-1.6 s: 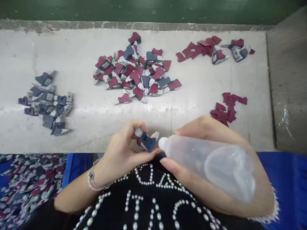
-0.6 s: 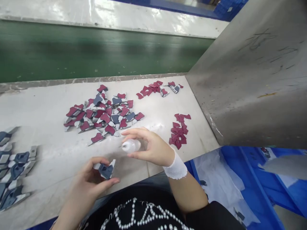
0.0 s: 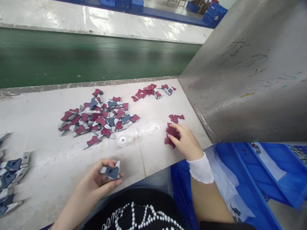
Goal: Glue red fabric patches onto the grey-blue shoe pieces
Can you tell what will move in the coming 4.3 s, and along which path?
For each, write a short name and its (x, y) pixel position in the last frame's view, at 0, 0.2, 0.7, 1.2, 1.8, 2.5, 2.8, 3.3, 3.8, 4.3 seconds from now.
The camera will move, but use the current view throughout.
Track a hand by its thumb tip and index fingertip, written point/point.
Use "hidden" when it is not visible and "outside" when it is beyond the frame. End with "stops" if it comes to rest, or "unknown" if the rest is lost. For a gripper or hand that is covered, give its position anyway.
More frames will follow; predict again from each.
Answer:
grey-blue shoe piece: (112, 171) (121, 169) (120, 166) (124, 164) (122, 166) (119, 172) (120, 176) (120, 177) (117, 176) (118, 182)
red fabric patch: (171, 131) (168, 128) (162, 131) (144, 157) (126, 174) (122, 176) (122, 179) (122, 180) (119, 180) hidden
left hand: (122, 177)/(113, 168) (129, 174)/(122, 165) (129, 170)/(122, 163) (131, 170)/(121, 164) (125, 170)/(119, 167) (127, 180)/(120, 174) (128, 185)/(119, 178) (127, 186)/(119, 178) (124, 184)/(116, 179) (127, 182)/(120, 183)
right hand: (170, 134)/(168, 127) (168, 130)/(165, 129) (160, 133)/(162, 131) (147, 157)/(145, 157) (128, 167)/(130, 170) (122, 168)/(125, 164) (122, 171)/(124, 176) (125, 170)/(121, 175) (122, 178)/(116, 173) (132, 180)/(110, 177)

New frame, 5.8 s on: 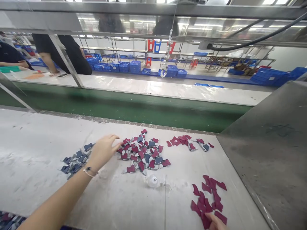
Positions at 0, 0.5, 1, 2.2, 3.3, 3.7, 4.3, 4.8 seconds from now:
clear plastic glue bottle: (153, 182) (152, 179) (188, 205) (180, 229) outside outside (173, 226) outside
grey-blue shoe piece: hidden (94, 141) (136, 183) (149, 205) stops
left hand: (120, 142)/(120, 140) (100, 142)/(100, 141) (137, 196)/(140, 179) (154, 229)/(152, 201) (155, 228)/(153, 205) (154, 229)/(153, 204) (152, 229)/(152, 206) (150, 224)/(150, 203)

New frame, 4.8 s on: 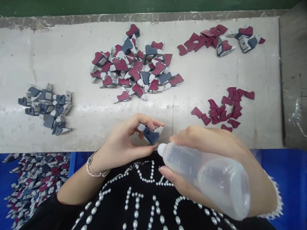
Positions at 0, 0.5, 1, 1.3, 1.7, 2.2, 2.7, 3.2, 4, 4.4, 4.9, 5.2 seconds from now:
clear plastic glue bottle: (206, 175) (205, 173) (218, 164) (220, 162) (198, 123) (188, 106) (157, 98) stops
grey-blue shoe piece: (151, 134) (150, 133) (150, 133) (151, 136) (151, 135) (135, 127) (133, 123) (142, 131) (150, 123) (143, 117) (129, 116) (132, 116)
red fabric patch: (197, 112) (197, 112) (197, 112) (197, 112) (197, 112) (197, 112) (197, 112) (193, 111) (155, 129) (152, 124) (153, 116) (150, 116)
left hand: (157, 147)/(155, 131) (158, 145)/(153, 130) (159, 146)/(153, 131) (160, 148)/(154, 133) (159, 147)/(153, 132) (145, 141)/(134, 123) (140, 130)/(134, 121) (150, 135)/(140, 128) (155, 130)/(148, 124) (150, 122)/(141, 118) (134, 120)/(124, 116) (136, 121)/(128, 117)
right hand: (157, 168)/(177, 154) (158, 162)/(179, 153) (164, 153)/(184, 145) (169, 152)/(187, 145) unknown

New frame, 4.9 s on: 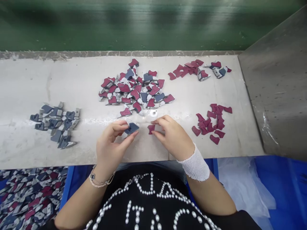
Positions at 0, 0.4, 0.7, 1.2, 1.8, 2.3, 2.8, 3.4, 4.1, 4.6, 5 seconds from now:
grey-blue shoe piece: (131, 129) (134, 129) (133, 130) (148, 136) (148, 138) (146, 143) (148, 147) (147, 146) (152, 150) (157, 149) (157, 161)
red fabric patch: (152, 129) (149, 129) (148, 132) (153, 139) (152, 141) (151, 145) (151, 150) (150, 149) (155, 153) (157, 155) (166, 120)
left hand: (135, 133)/(127, 129) (137, 133)/(130, 130) (138, 134)/(131, 129) (150, 141)/(145, 135) (154, 147)/(149, 139) (152, 151)/(146, 145) (151, 154)/(149, 147) (152, 154)/(147, 149) (159, 157)/(149, 158) (161, 159)/(151, 159) (161, 183)/(147, 169)
right hand: (154, 130)/(151, 126) (150, 133)/(155, 127) (151, 133)/(150, 136) (155, 139)/(159, 141) (155, 140)/(162, 142) (156, 148)/(152, 136) (154, 141)/(152, 144) (157, 147)/(148, 137) (158, 153)/(153, 154) (153, 156)/(157, 156) (144, 173)/(164, 171)

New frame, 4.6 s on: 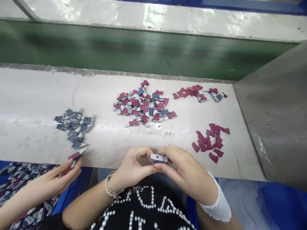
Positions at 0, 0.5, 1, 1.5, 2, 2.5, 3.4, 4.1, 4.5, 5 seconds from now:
grey-blue shoe piece: (159, 158) (160, 169) (184, 104) (153, 91) stops
red fabric patch: (160, 163) (170, 132) (179, 104) hidden hidden hidden hidden hidden hidden hidden
grey-blue shoe piece with red patch: (76, 157) (76, 157) (84, 146) (88, 156) (141, 181) (161, 186) (167, 152) (164, 155) (163, 156) (162, 158)
left hand: (163, 167)/(154, 166) (162, 189)/(150, 176) (100, 149)/(93, 137) (108, 167)/(99, 141) (144, 201)/(141, 152) (157, 194)/(156, 177) (157, 166)/(160, 154) (160, 165)/(164, 156) (161, 165)/(164, 157) (161, 167)/(165, 161)
right hand: (157, 163)/(160, 164) (148, 177)/(165, 179) (176, 99)/(180, 111) (173, 113)/(175, 116) (154, 181)/(147, 173) (165, 185)/(164, 186) (161, 162)/(162, 162) (167, 161)/(160, 155) (166, 162)/(162, 162) (166, 165)/(163, 164)

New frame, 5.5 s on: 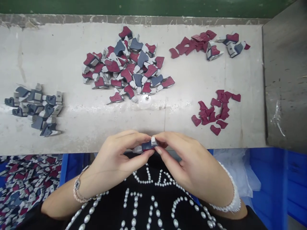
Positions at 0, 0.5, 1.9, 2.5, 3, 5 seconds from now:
grey-blue shoe piece with red patch: (149, 145) (155, 148) (157, 148) (156, 148) (151, 151) hidden
left hand: (151, 150)/(155, 142) (151, 155)/(159, 146) (148, 154)/(160, 146) (148, 155)/(163, 146) (151, 159)/(157, 145) (65, 114)/(75, 103)
right hand: (159, 147)/(155, 151) (164, 155)/(151, 145) (162, 152)/(154, 147) (161, 154)/(153, 153) (163, 152)/(154, 143) (176, 110)/(175, 96)

